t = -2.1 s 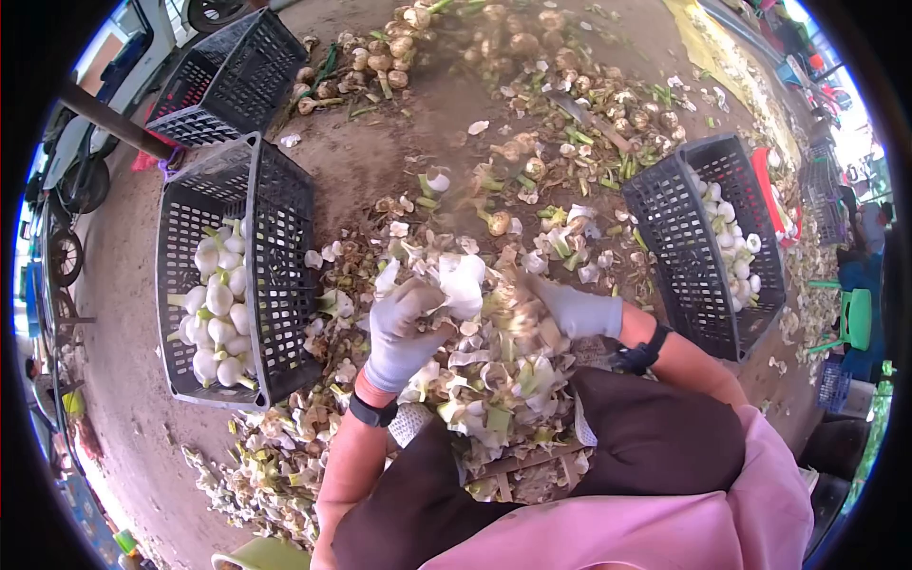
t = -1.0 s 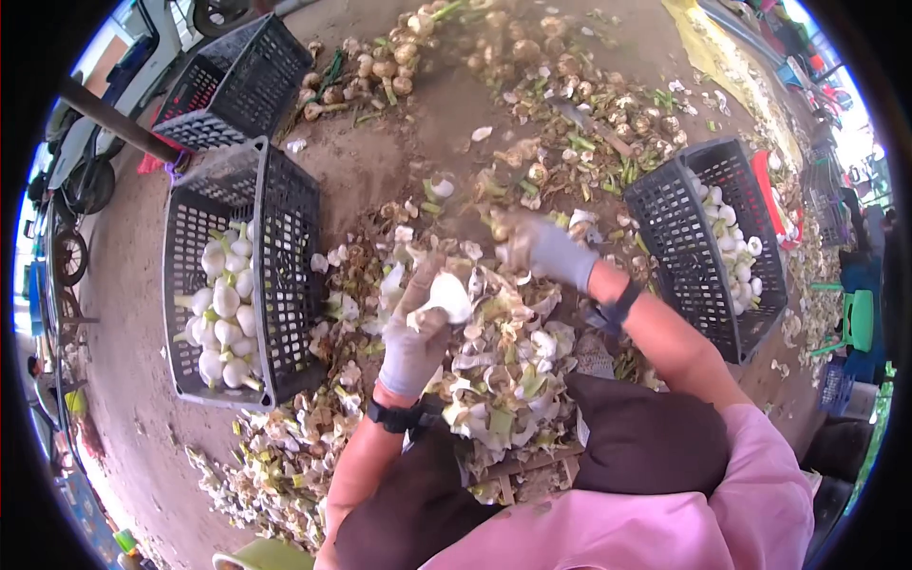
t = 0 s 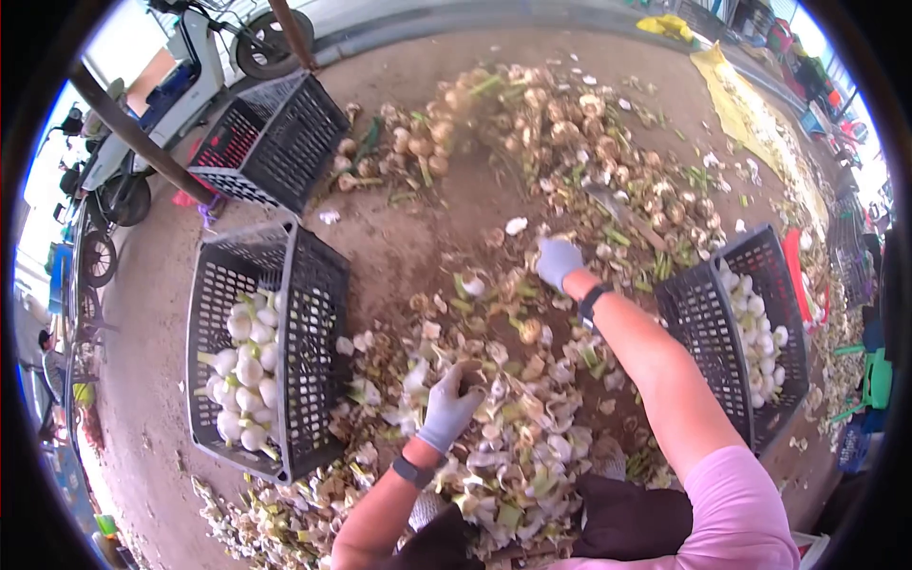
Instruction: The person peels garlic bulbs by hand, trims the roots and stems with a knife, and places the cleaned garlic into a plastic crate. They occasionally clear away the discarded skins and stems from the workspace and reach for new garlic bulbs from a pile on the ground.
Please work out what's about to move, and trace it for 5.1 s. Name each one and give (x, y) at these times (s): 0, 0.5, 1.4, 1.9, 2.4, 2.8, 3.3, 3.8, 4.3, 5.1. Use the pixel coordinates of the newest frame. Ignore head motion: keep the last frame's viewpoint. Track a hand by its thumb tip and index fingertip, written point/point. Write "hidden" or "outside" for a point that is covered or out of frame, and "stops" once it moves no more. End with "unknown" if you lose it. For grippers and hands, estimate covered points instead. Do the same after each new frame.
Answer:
garlic bulb: (542, 261) (465, 373) (470, 395) (455, 391) (478, 409) (438, 393) (730, 304) hidden hidden hidden
garlic bulb: (570, 275) (570, 275) (570, 275) (570, 275) (570, 275) (570, 275) (570, 275) (571, 278) (481, 389) (469, 389)
left hand: (478, 390)/(477, 365) (470, 391)/(454, 362) (438, 375)/(465, 364) (435, 379)/(453, 371) (471, 428)/(485, 415) (423, 401)/(412, 388) (460, 404)/(453, 381) (485, 390)/(476, 350) (479, 408)/(468, 368) (467, 385)/(475, 367)
right hand: (536, 256)/(540, 252) (499, 364)/(478, 359) (502, 385)/(483, 375) (477, 396)/(465, 391) (504, 378)/(492, 361) (547, 470)/(506, 432) (715, 301)/(736, 267) (559, 269)/(553, 262) (495, 371)/(476, 365) (491, 390)/(481, 370)

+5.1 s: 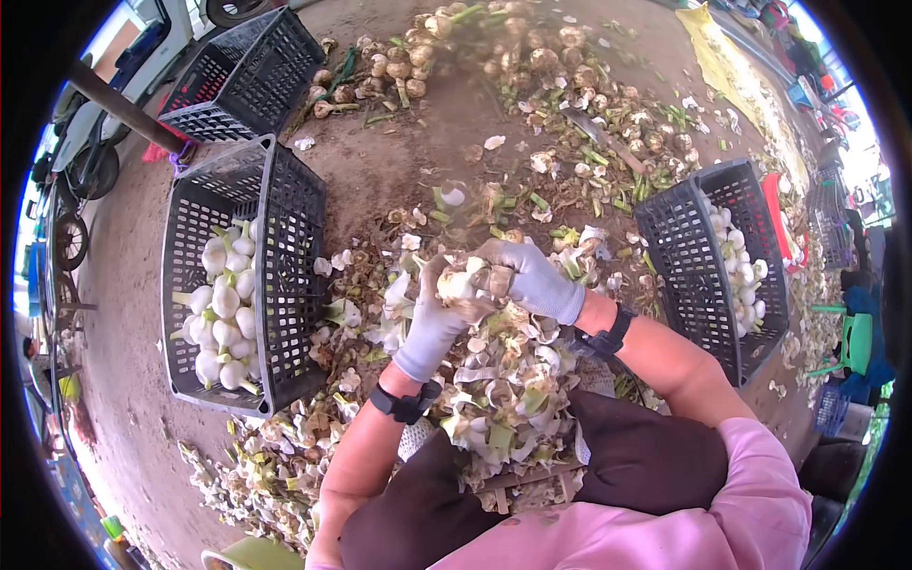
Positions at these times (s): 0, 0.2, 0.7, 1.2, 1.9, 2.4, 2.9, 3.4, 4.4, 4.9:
garlic bulb: (456, 286) (447, 275) (442, 284) (468, 289) (448, 291) (573, 243) hidden hidden hidden hidden
garlic bulb: (543, 162) (543, 162) (543, 162) (543, 162) (543, 162) (543, 162) (540, 165) (447, 282) (456, 296) (463, 297)
left hand: (455, 279)/(461, 265) (434, 282)/(463, 285) (459, 307)/(444, 264) (472, 317)/(463, 264) (446, 305)/(450, 269) (477, 299)/(463, 273) (462, 304)/(464, 294) (463, 291)/(438, 262) (465, 303)/(469, 284) (469, 318)/(449, 288)
right hand: (480, 283)/(468, 266) (485, 280)/(470, 274) (494, 287)/(489, 240) (485, 260)/(479, 247) (519, 207)/(498, 209) (573, 250)/(559, 219) (541, 166)/(532, 132) (493, 262)/(481, 225) (477, 282)/(472, 291) (486, 281)/(466, 288)

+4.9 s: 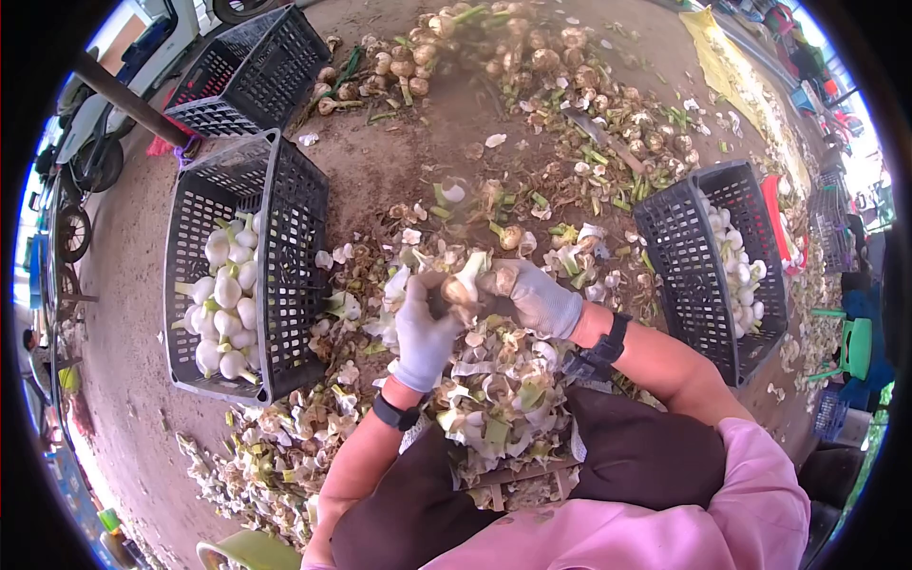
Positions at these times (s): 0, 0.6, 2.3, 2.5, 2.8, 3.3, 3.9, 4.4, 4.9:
garlic bulb: (460, 289) (474, 292) (580, 294) (759, 238) hidden hidden hidden hidden hidden
garlic bulb with green stem: hidden hidden hidden hidden (563, 233) (503, 295) (511, 296) (507, 300) (498, 290)
left hand: (466, 310)/(447, 280) (464, 307)/(465, 288) (502, 312)/(499, 264) (490, 301)/(488, 272) (509, 321)/(511, 293) (476, 276)/(501, 274) (510, 322)/(497, 275) (508, 294)/(506, 279) (504, 297)/(495, 266)
right hand: (483, 273)/(464, 280) (499, 286)/(483, 270) (595, 315)/(574, 263) (719, 269)/(690, 201) (587, 253)/(568, 232) (570, 257)/(561, 239) (540, 273)/(520, 280) (536, 306)/(526, 293) (531, 289)/(514, 292)

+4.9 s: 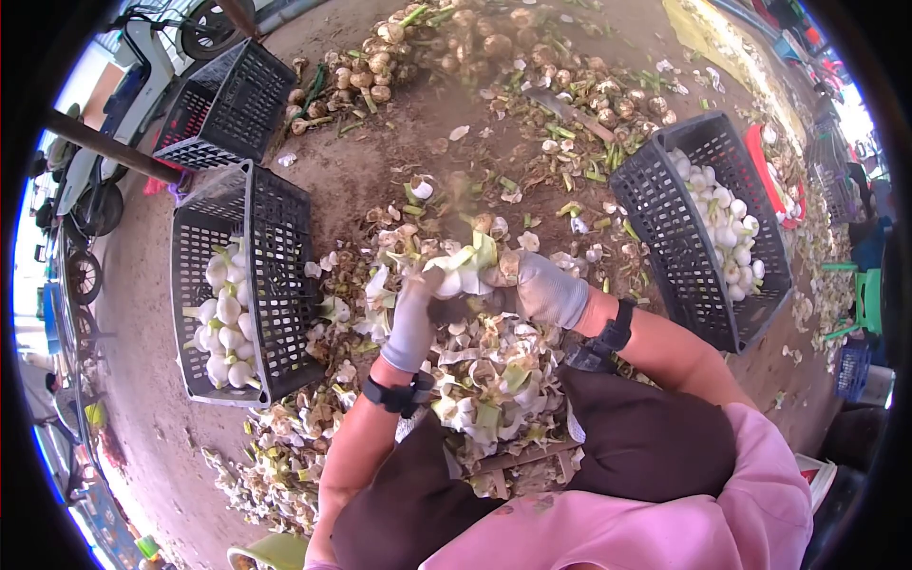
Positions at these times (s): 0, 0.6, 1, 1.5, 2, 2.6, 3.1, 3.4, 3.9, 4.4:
garlic bulb with green stem: (447, 278) (422, 270) (487, 276) (719, 165) hidden hidden hidden hidden hidden hidden
garlic bulb with green stem: (483, 224) (483, 224) (483, 224) (483, 224) (454, 258) (385, 278) (385, 296) (384, 300) (394, 295) (416, 281)
left hand: (452, 284)/(444, 255) (403, 286)/(391, 271) (455, 297)/(456, 270) (437, 295)/(431, 281) (427, 293)/(411, 266) (396, 303)/(365, 265) (400, 309)/(371, 279) (354, 283)/(393, 277) (389, 304)/(379, 278) (395, 312)/(403, 285)
right hand: (480, 272)/(465, 278) (579, 281)/(562, 279) (510, 307)/(499, 238) (544, 199)/(532, 176) (463, 255)/(450, 247) (394, 254)/(388, 253) (392, 281)/(380, 280) (407, 292)/(395, 267) (426, 300)/(417, 281) (433, 303)/(425, 255)

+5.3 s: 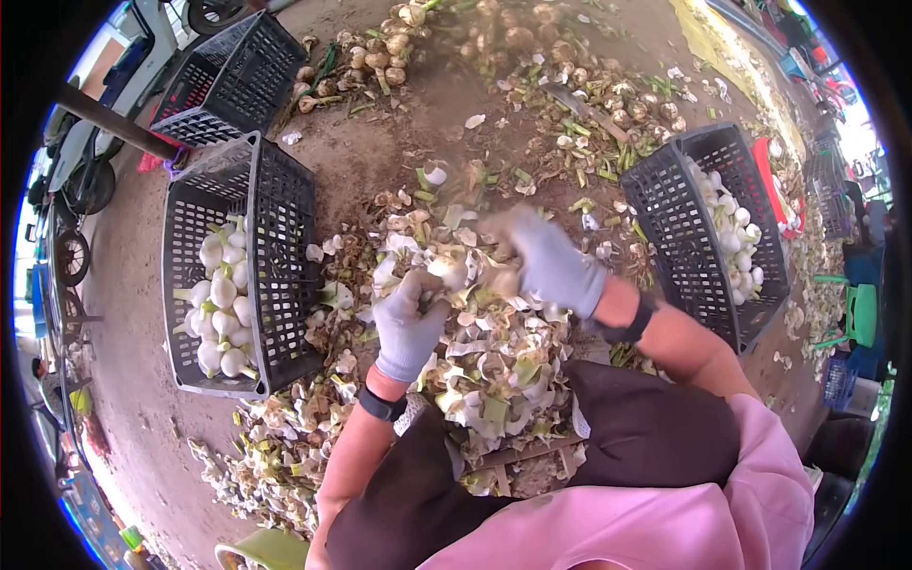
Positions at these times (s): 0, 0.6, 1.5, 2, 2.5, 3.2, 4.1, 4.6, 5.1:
garlic bulb with green stem: (446, 271) (472, 266) (570, 253) hidden hidden hidden hidden hidden hidden
large bunch of garlic skins: (502, 378) (502, 378) (502, 378) (501, 369) (412, 429) (309, 488) (337, 443) (336, 450) outside
left hand: (441, 300)/(437, 288) (463, 293)/(458, 284) (519, 305)/(508, 248) (488, 382)/(505, 362) (346, 394)/(337, 375) (370, 523)/(334, 525) (352, 509)/(353, 513) (334, 496)/(326, 483) outside
right hand: (496, 259)/(493, 237) (501, 258)/(493, 224) (564, 262)/(554, 225) (603, 299)/(604, 244) (488, 242)/(475, 214) (433, 315)/(406, 275) (331, 451)/(321, 435) (304, 475)/(320, 474) outside

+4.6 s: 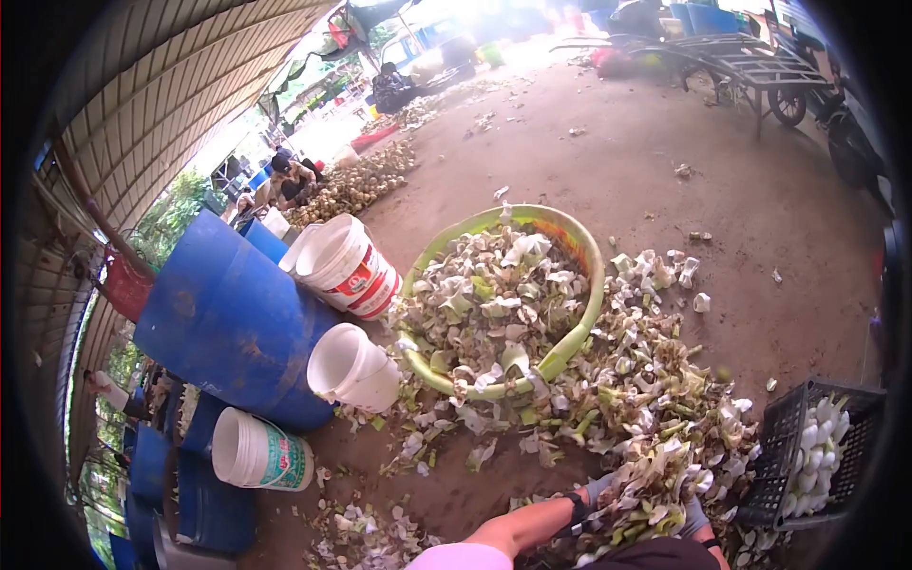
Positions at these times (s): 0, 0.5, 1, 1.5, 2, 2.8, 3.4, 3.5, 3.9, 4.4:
large bunch of garlic skins: (658, 477) (530, 326) (496, 305) (496, 305) (496, 305) (496, 305) hidden hidden hidden hidden
small bunch of garlic skins: hidden hidden (648, 442) (645, 452) (563, 338) hidden hidden hidden hidden hidden
left hand: (633, 477)/(648, 473) (461, 285)/(500, 287) (579, 411)/(564, 395) (641, 437)/(634, 422) (498, 330)/(492, 314) unknown
right hand: (681, 477)/(661, 475) (580, 300)/(571, 295) (706, 416)/(726, 400) (661, 444)/(635, 455) (642, 373)/(651, 356) unknown

